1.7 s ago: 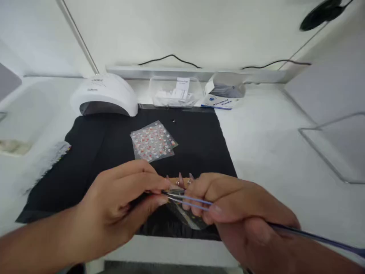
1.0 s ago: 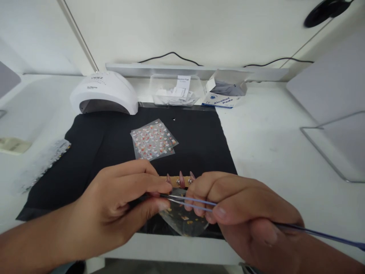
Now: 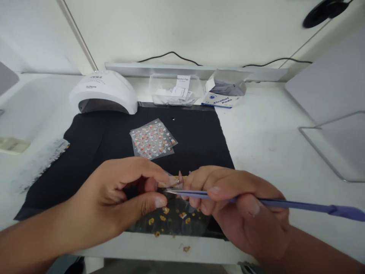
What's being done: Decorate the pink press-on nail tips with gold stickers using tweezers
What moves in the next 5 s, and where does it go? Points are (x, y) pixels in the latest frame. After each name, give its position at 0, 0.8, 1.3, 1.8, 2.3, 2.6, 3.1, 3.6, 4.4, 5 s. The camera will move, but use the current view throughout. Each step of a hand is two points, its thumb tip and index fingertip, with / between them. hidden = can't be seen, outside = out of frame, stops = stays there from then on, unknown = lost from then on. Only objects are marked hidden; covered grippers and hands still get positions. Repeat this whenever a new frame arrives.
purple tweezers: (265, 202) (253, 193) (260, 186) (261, 171) (255, 162) (253, 157) (248, 156) (215, 144) (206, 137) (202, 135)
clear sheet of gold stickers: (168, 218) (168, 215) (156, 188) (146, 141) (149, 143) stops
wooden holder strip with pink nail tips: (178, 181) (178, 181) (178, 181) (178, 181) (178, 181) (168, 186) (148, 174) (148, 182) stops
left hand: (163, 196)/(171, 188) (169, 207)/(171, 191) (156, 182)/(159, 171) (133, 130)/(130, 122) (140, 197)/(147, 178) (143, 184)/(145, 166) (132, 186)/(127, 181) (119, 161)/(125, 146) (159, 154)/(165, 152) (160, 151)/(166, 160)
right hand: (246, 196)/(213, 200) (241, 183)/(209, 192) (251, 171)/(225, 184) (253, 154)/(223, 162) (238, 145)/(218, 151) (233, 141)/(215, 147) (228, 138)/(210, 146) (199, 134)/(191, 146) (190, 135)/(188, 142) (186, 133)/(186, 140)

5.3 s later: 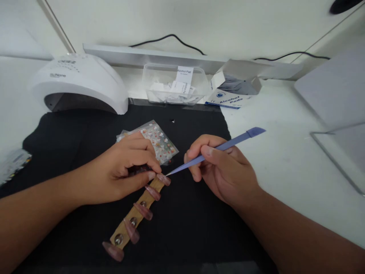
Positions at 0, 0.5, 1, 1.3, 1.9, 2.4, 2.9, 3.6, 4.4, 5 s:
purple tweezers: (216, 151) (216, 152) (217, 153) (216, 152) (215, 151) (216, 151) (218, 148) (236, 142) (248, 143) (236, 156)
left hand: (155, 168)/(164, 180) (154, 168)/(163, 178) (154, 168)/(162, 177) (154, 167)/(162, 176) (154, 168)/(162, 177) (156, 181)/(168, 186) (156, 173)/(166, 183) (162, 176)/(166, 185) (137, 170)/(132, 134) (136, 162)/(138, 139)
right hand: (193, 146)/(192, 158) (193, 145)/(191, 158) (194, 146)/(190, 159) (193, 145)/(190, 157) (191, 144)/(189, 156) (191, 145)/(190, 156) (200, 140)/(196, 152) (225, 125)/(216, 138) (250, 120)/(229, 136) (237, 137)/(195, 149)

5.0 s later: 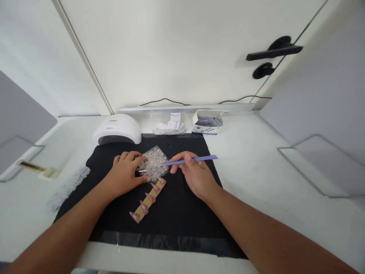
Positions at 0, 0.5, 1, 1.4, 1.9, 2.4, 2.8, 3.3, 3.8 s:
purple tweezers: (189, 161) (181, 165) (181, 162) (195, 164) (207, 174) (208, 176) (200, 180) (188, 189) (183, 195)
clear sheet of gold stickers: (149, 165) (150, 167) (153, 164) (156, 160) (160, 172) (159, 177) (152, 175) (143, 178) (146, 175)
left hand: (146, 174)/(147, 159) (150, 172)/(150, 160) (152, 170)/(153, 160) (144, 163)/(141, 139) (150, 180)/(143, 152) (150, 180)/(146, 161) (142, 168)/(137, 153) (138, 167)/(131, 157) (137, 169)/(134, 145)
right hand: (186, 152)/(174, 159) (181, 158)/(167, 164) (178, 156)/(166, 160) (194, 157)/(177, 160) (213, 171)/(188, 170) (209, 174)/(185, 173) (201, 178)/(177, 178) (190, 190)/(165, 192) (186, 198)/(161, 198)

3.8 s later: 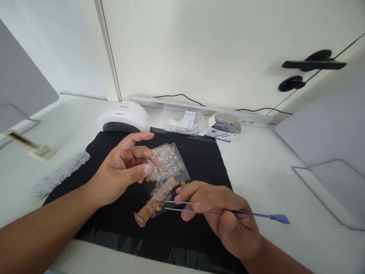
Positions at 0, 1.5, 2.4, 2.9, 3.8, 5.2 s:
purple tweezers: (226, 212) (230, 237) (236, 192) (234, 187) (241, 210) (232, 211)
clear sheet of gold stickers: (166, 176) (171, 170) (148, 151) (156, 159) (171, 190) (173, 184)
left hand: (156, 167)/(154, 137) (156, 176)/(162, 161) (142, 149)/(142, 142) (150, 161)/(152, 151) (163, 189)/(166, 179) (159, 188)/(173, 179)
right hand: (228, 216)/(194, 210) (223, 264)/(183, 227) (230, 188)/(211, 185) (238, 192)/(211, 187) (241, 221)/(206, 201) (230, 226)/(195, 205)

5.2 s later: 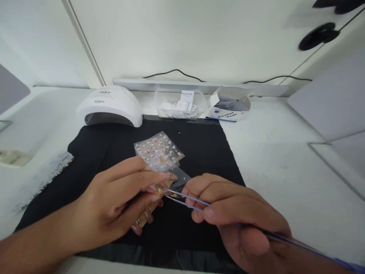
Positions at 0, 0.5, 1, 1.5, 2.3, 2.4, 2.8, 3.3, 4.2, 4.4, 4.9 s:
purple tweezers: (262, 231) (257, 222) (252, 220) (252, 217) (251, 210) (251, 211) (252, 220) (249, 226) (252, 229) (253, 227) (252, 218)
clear sheet of gold stickers: (170, 183) (170, 185) (169, 185) (169, 185) (168, 184) (168, 184) (169, 188) (169, 189) (168, 199) (168, 201) (163, 208)
left hand: (152, 190)/(169, 178) (158, 195)/(166, 179) (156, 193)/(165, 185) (158, 195)/(164, 187) (159, 198)/(166, 180) (159, 193)/(168, 178) (158, 193)/(166, 190) (158, 196)/(166, 199) (160, 199)/(169, 203) (158, 198)/(169, 200) (159, 202)/(167, 199)
right hand: (260, 257)/(200, 221) (259, 233)/(202, 219) (242, 225)/(194, 215) (245, 227)/(196, 215) (243, 209)/(200, 204) (241, 209)/(198, 207) (246, 223)/(199, 216) (246, 242)/(200, 221) (250, 243)/(203, 225) (250, 241)/(200, 218) (244, 218)/(202, 213)

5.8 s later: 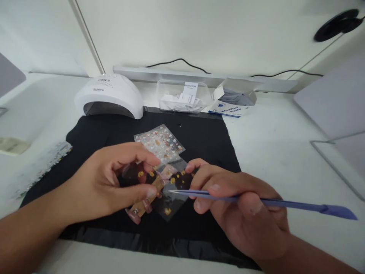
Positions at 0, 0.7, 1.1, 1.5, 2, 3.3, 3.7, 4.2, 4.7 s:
purple tweezers: (261, 202) (237, 180) (252, 178) (213, 219) (176, 207) (166, 204) (170, 206) (169, 202) (171, 201)
clear sheet of gold stickers: (159, 183) (148, 146) (144, 146) stops
left hand: (156, 185)/(159, 167) (136, 139)/(135, 126) (117, 175)/(123, 170) (119, 208)/(132, 197) (122, 206)/(128, 216) (122, 206)/(130, 212) stops
right hand: (251, 196)/(212, 197) (237, 161)/(211, 176) (247, 157)/(218, 171) (187, 198)/(168, 207) (152, 192)/(135, 205) (152, 196)/(135, 205) (152, 201)/(133, 208) (153, 194)/(137, 203) (153, 196)/(137, 203)

